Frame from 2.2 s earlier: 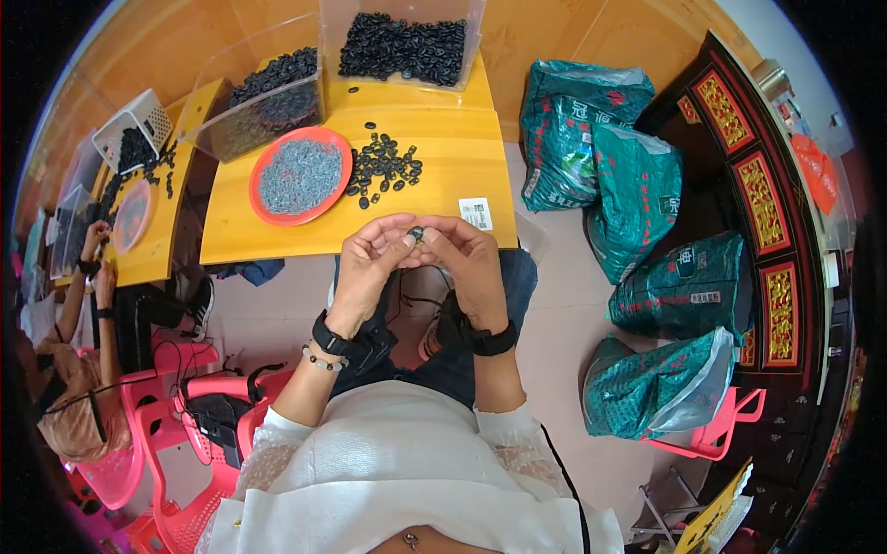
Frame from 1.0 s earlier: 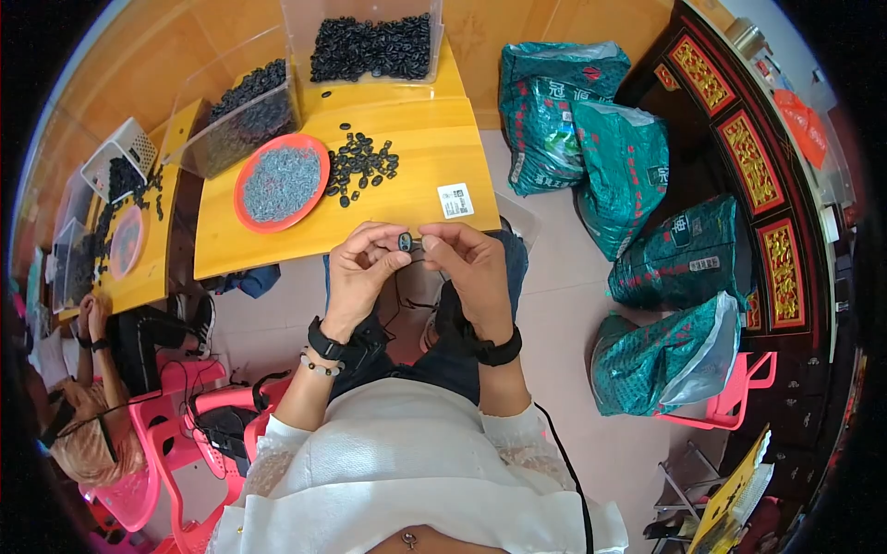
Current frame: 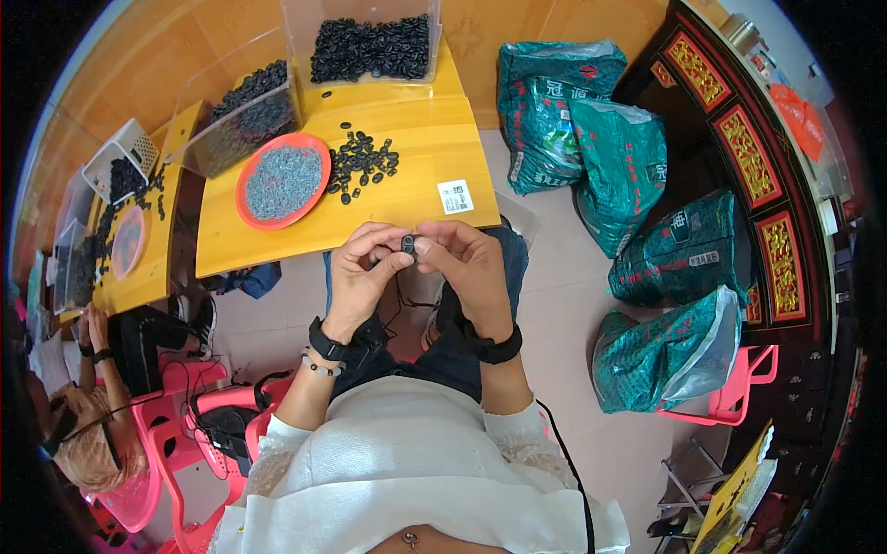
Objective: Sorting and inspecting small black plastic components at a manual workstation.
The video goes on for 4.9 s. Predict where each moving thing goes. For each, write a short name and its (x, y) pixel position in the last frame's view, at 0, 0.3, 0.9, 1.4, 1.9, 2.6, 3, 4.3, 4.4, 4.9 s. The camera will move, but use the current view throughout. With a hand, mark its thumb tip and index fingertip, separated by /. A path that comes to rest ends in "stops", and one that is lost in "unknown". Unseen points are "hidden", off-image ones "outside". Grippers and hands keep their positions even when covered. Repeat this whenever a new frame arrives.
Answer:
black oval plastic shell: (407, 244) (408, 249) (417, 260) (415, 262) (411, 252) (455, 224) (495, 168) (303, 115) (304, 104) (315, 101)
left hand: (410, 260)/(407, 234) (409, 264)/(406, 239) (411, 276)/(417, 248) (407, 275)/(414, 249) (406, 266)/(407, 243) (387, 243)/(390, 225) (360, 232)/(366, 228) (327, 226)/(350, 219) (337, 228)/(360, 222) (345, 229)/(363, 225)
right hand: (424, 246)/(420, 233) (429, 247)/(415, 238) (431, 257)/(412, 259) (430, 260)/(408, 258) (430, 243)/(408, 253) (468, 223)/(451, 224) (506, 163)/(489, 160) (300, 121)/(306, 108) (301, 110)/(310, 94) (317, 101)/(318, 93)

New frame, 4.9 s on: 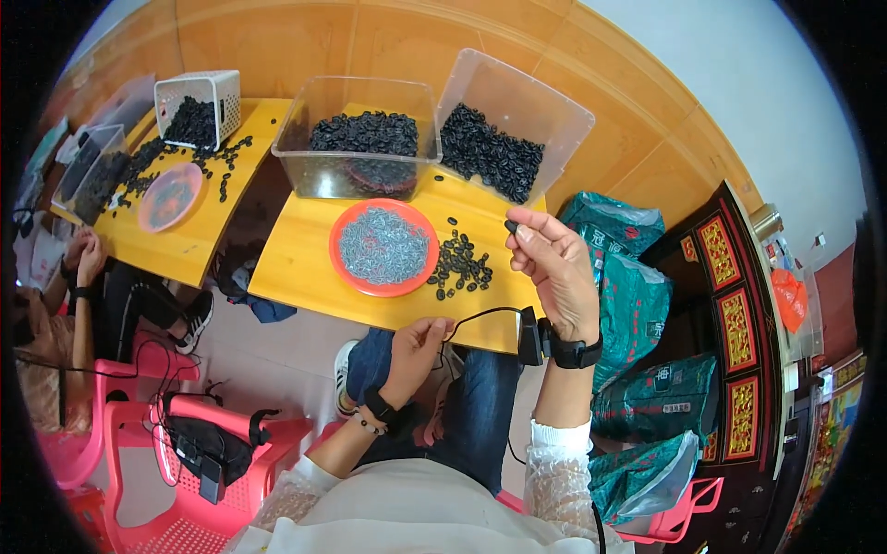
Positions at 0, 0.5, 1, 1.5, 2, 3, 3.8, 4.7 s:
black oval plastic shell: (511, 226) (479, 239) hidden hidden hidden hidden hidden hidden
left hand: (441, 324)/(451, 324) (442, 327)/(446, 325) (416, 317)/(422, 306) (424, 324)/(430, 316) (447, 326)/(446, 318) (444, 311)/(443, 312) (420, 311)/(418, 306) (411, 306)/(415, 302)
right hand: (521, 232)/(510, 216) (480, 244)/(477, 233) (442, 128)/(445, 113) (481, 284)/(479, 283) (464, 292)/(457, 286) (461, 282)/(457, 277) (465, 297)/(470, 295) (453, 286)/(450, 283)

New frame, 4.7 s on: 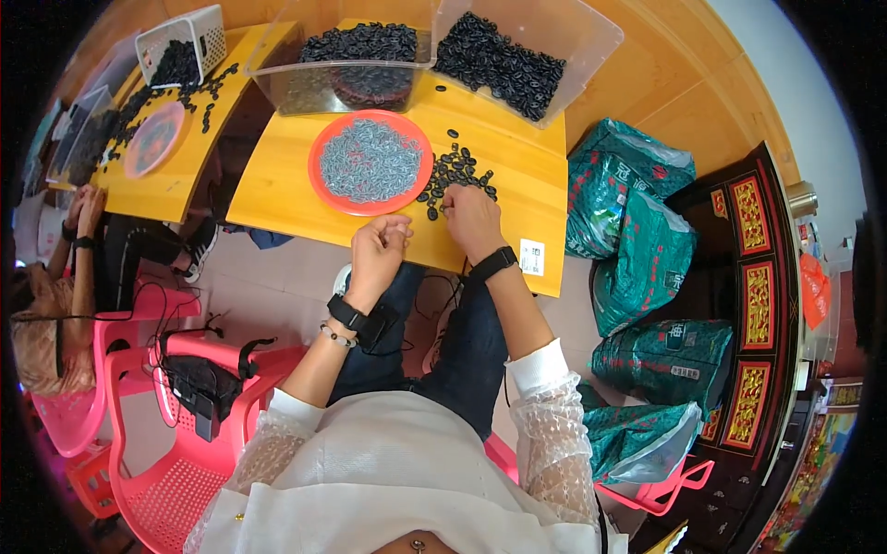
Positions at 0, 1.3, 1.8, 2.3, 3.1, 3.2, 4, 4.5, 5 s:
black oval plastic shell: (470, 216) (470, 216) (470, 216) (470, 216) (470, 216) (470, 216) (470, 216) (465, 219) (463, 239)
small black plastic insert: hidden (431, 243) (433, 245) (435, 242) (439, 238) (445, 241) (522, 258) (525, 270) (491, 250)
left hand: (402, 227)/(407, 223) (420, 244)/(423, 223) (421, 249)/(424, 227) (417, 253)/(421, 234) (410, 243)/(423, 237) (415, 245)/(431, 246) (457, 242)/(456, 219) (466, 230)/(464, 217) (459, 253)/(462, 230)
right hand: (452, 207)/(450, 204) (439, 249)/(440, 241) (439, 252)/(439, 244) (438, 256)/(440, 250) (451, 247)/(451, 236) (454, 250)/(453, 237) (525, 268)/(526, 257) (530, 280)/(531, 269) (498, 260)/(498, 241)

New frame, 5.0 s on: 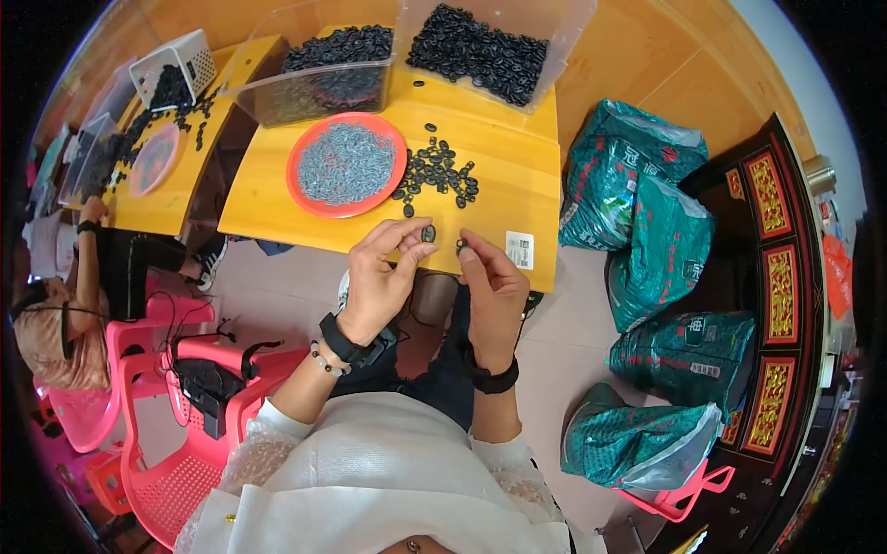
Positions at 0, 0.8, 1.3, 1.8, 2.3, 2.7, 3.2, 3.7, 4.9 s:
black oval plastic shell: (428, 234) (398, 239) (387, 240) (390, 241) (432, 257) (442, 261) (406, 257) (402, 265) hidden
small black plastic insert: (460, 244) (434, 248) (431, 249) (439, 254) (443, 251) (448, 249) (440, 252) (430, 262) (426, 269)
left hand: (426, 249)/(426, 225) (397, 253)/(397, 226) (374, 246)/(390, 223) (389, 248)/(390, 224) (425, 268)/(433, 252) (429, 271)/(437, 253) (407, 276)/(408, 251) (402, 281)/(401, 251) unknown
right hand: (466, 253)/(469, 234) (438, 259)/(440, 240) (435, 261)/(437, 242) (442, 265)/(444, 246) (448, 264)/(443, 246) (455, 263)/(449, 243) (443, 266)/(442, 248) (433, 277)/(436, 254) (433, 281)/(433, 261)

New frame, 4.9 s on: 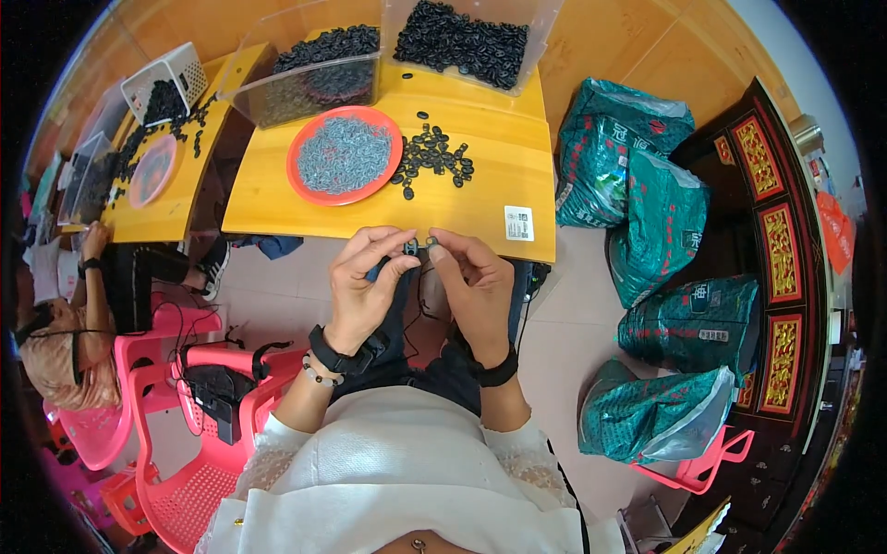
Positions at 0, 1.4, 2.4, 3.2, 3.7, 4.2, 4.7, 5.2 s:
black oval plastic shell: hidden (419, 267) (416, 269) (414, 277) (415, 280) (404, 258) (400, 232) (394, 106)
small black plastic insert: (431, 242) (428, 263) hidden hidden hidden hidden hidden hidden
right hand: (438, 254)/(437, 235) (436, 268)/(431, 263) (439, 267)/(412, 263) (432, 275)/(408, 273) (432, 275)/(403, 275) (434, 249)/(411, 253) (410, 237)/(407, 232) (399, 98)/(399, 99)

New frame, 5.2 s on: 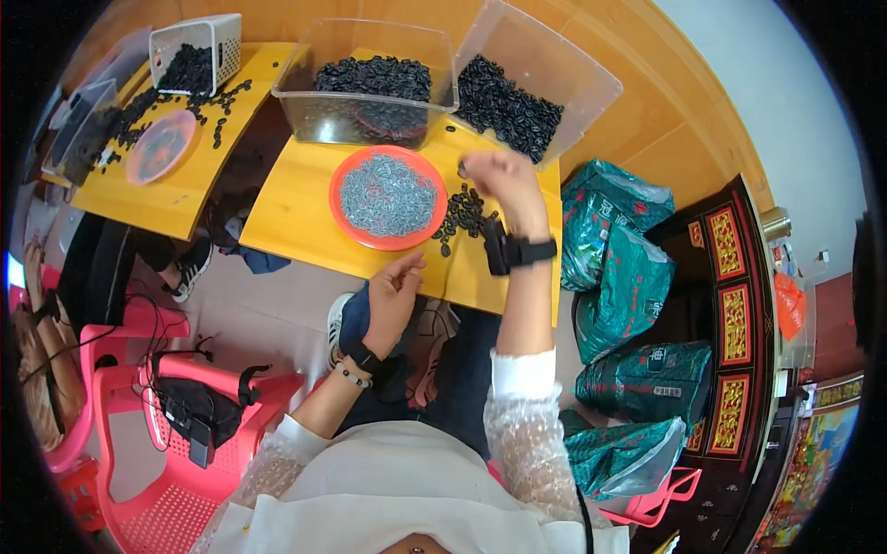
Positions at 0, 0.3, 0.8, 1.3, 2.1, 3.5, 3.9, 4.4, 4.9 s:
small black plastic insert: hidden hidden hidden hidden hidden (427, 275) (427, 273) (443, 275) (471, 276)
left hand: (417, 271)/(421, 255) (421, 271)/(427, 259) (432, 296)/(439, 287) (429, 291)/(434, 280) (431, 275)/(436, 269) (419, 275)/(423, 275) (414, 272)/(424, 276) (435, 275)/(438, 278) (354, 220)/(342, 216)
right hand: (472, 162)/(467, 162) (438, 62)/(440, 54) (506, 222)/(505, 225) (484, 234)/(488, 227) (488, 229)/(485, 222) (435, 279)/(432, 274) (437, 275)/(431, 265) (450, 278)/(445, 271) (476, 281)/(472, 274)

